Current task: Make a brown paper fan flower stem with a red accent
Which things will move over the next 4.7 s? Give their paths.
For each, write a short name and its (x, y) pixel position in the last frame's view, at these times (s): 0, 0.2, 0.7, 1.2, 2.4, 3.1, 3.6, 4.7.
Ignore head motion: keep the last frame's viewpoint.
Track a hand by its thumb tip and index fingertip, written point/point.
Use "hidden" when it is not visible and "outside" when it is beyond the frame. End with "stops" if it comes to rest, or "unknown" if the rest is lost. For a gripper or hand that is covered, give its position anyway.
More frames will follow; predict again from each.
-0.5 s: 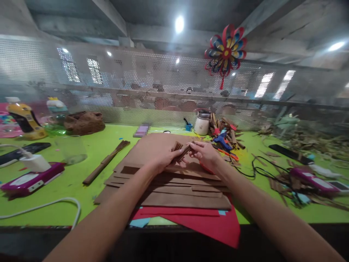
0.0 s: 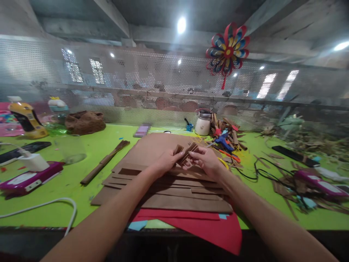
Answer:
pleated brown paper piece: (187, 153) (188, 155) (185, 155) (184, 156) (183, 152) (183, 155) (185, 152) (171, 138)
folded brown paper bundle: (178, 150) (178, 151) (173, 148) (171, 148) (168, 142) (167, 141) (169, 146) (156, 141)
left hand: (188, 153)/(190, 158) (188, 155)/(188, 156) (183, 151)/(182, 152) (182, 152)/(181, 152) (178, 144)/(178, 146) (179, 145)/(181, 147) (181, 148)/(182, 151) (168, 139)/(167, 139)
right hand: (190, 154)/(188, 153) (189, 156)/(187, 155) (189, 158)/(186, 154) (188, 163)/(185, 153) (191, 158)/(189, 156) (189, 154)/(189, 159) (190, 152)/(191, 158) unknown

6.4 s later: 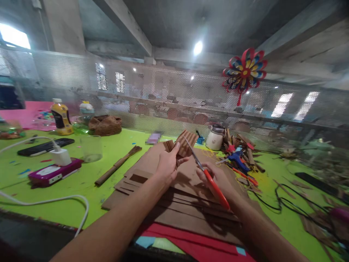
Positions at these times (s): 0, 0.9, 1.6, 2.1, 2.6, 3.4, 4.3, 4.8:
left hand: (181, 143)/(183, 145) (180, 143)/(182, 144) (180, 143)/(179, 149) (186, 147)/(185, 153) (187, 148)/(185, 155) unknown
right hand: (197, 173)/(198, 171) (196, 172)/(196, 173) (195, 171)/(196, 177) (201, 171)/(199, 164) (200, 167)/(197, 177) (200, 165)/(202, 178) stops

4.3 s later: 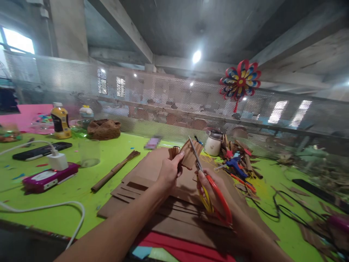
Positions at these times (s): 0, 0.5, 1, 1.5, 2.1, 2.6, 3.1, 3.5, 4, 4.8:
pleated brown paper piece: (190, 154) (189, 154) (181, 160) (181, 158) (183, 163) (185, 165) (186, 165) (184, 165) stops
folded brown paper bundle: (173, 153) (171, 150) (168, 146) (167, 146) (169, 147) stops
red and yellow handled scissors: (206, 179) (205, 179) (198, 185) (199, 184) stops
left hand: (184, 153)/(182, 162) (182, 150)/(182, 153) (180, 149)/(178, 151) (179, 149)/(177, 150) (182, 150)/(180, 152) (186, 152)/(184, 155) (186, 153)/(185, 156) (185, 153)/(183, 155) stops
right hand: (200, 173)/(198, 180) (199, 174)/(199, 182) (193, 180)/(193, 186) (193, 181)/(194, 186) (197, 180)/(196, 191) (200, 179)/(201, 187) unknown

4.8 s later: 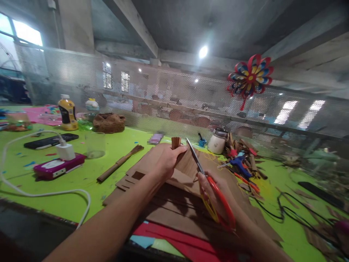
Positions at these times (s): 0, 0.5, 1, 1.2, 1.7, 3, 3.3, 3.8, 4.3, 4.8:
pleated brown paper piece: (187, 162) (187, 163) (188, 168) (190, 170) (189, 170) (190, 172) (190, 172) (190, 169) (192, 173) (200, 181)
folded brown paper bundle: (176, 143) (178, 146) (183, 150) (185, 151) (184, 151) (184, 152) (185, 152) (181, 151) (185, 155) (193, 162)
red and yellow handled scissors: (207, 181) (222, 170) (223, 179) (223, 179) (222, 175) (226, 178) stops
small brown paper offcuts: hidden (202, 184) (202, 184) (202, 184) (202, 184) (202, 184) (202, 184) (203, 180) (258, 211) hidden
left hand: (187, 148)/(185, 150) (190, 151)/(187, 152) (193, 157)/(190, 156) (194, 158)/(191, 158) (194, 158)/(190, 157) (194, 159)/(192, 159) (195, 160)/(192, 159) (191, 157)/(188, 155) (196, 164)/(192, 161) (204, 173)/(200, 169)
right hand: (199, 175)/(200, 184) (212, 166)/(215, 165) (223, 180)/(222, 174) (222, 175)/(222, 170) (218, 176)/(218, 173) (213, 173)/(211, 174) (212, 172)/(210, 173) (204, 185)/(199, 175) (267, 220)/(252, 213) (223, 185)/(217, 187)

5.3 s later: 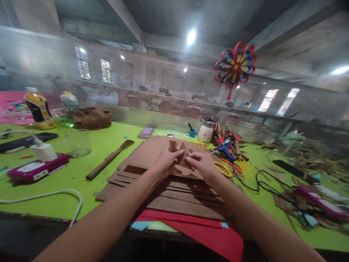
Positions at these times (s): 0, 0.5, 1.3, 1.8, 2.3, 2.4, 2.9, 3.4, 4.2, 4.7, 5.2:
folded brown paper bundle: (172, 147) (179, 151) (183, 154) (180, 152) (182, 153) (182, 154) (182, 154) (182, 153) (179, 151) (178, 151) (182, 153)
left hand: (185, 150)/(183, 152) (189, 156)/(186, 158) (190, 160)/(190, 161) (186, 159)/(184, 158) (188, 160)/(187, 161) (189, 161)/(187, 160) (187, 160)/(185, 161) (190, 162)/(187, 161) (190, 156)/(187, 159) (191, 160)/(185, 158) (193, 160)/(189, 160)
right hand: (186, 159)/(186, 162) (192, 159)/(194, 163) (191, 161)/(192, 166) (189, 165)/(191, 170) (189, 167)/(190, 172) (188, 167)/(190, 172) (188, 168)/(191, 175) (187, 167)/(192, 174) (187, 165)/(190, 174) (186, 168)/(189, 173) (190, 163)/(192, 167)

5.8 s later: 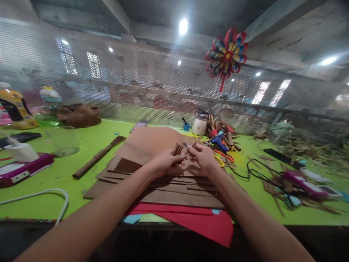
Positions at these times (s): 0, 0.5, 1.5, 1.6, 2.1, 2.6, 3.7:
pleated brown paper piece: (189, 149) (187, 148) (186, 147) (186, 147) (183, 151) (184, 148) (178, 156)
folded brown paper bundle: (178, 150) (176, 150) (176, 151) (176, 151) (176, 152) hidden (172, 146)
left hand: (187, 156)/(187, 159) (187, 157)/(186, 162) (185, 159)/(183, 163) (184, 159)/(182, 164) (182, 160)/(180, 162) unknown
right hand: (188, 147)/(190, 154) (184, 153)/(187, 157) (184, 151)/(186, 160) (184, 151)/(186, 160) (182, 157)/(183, 165) (183, 150)/(184, 157) (181, 153)/(183, 160)

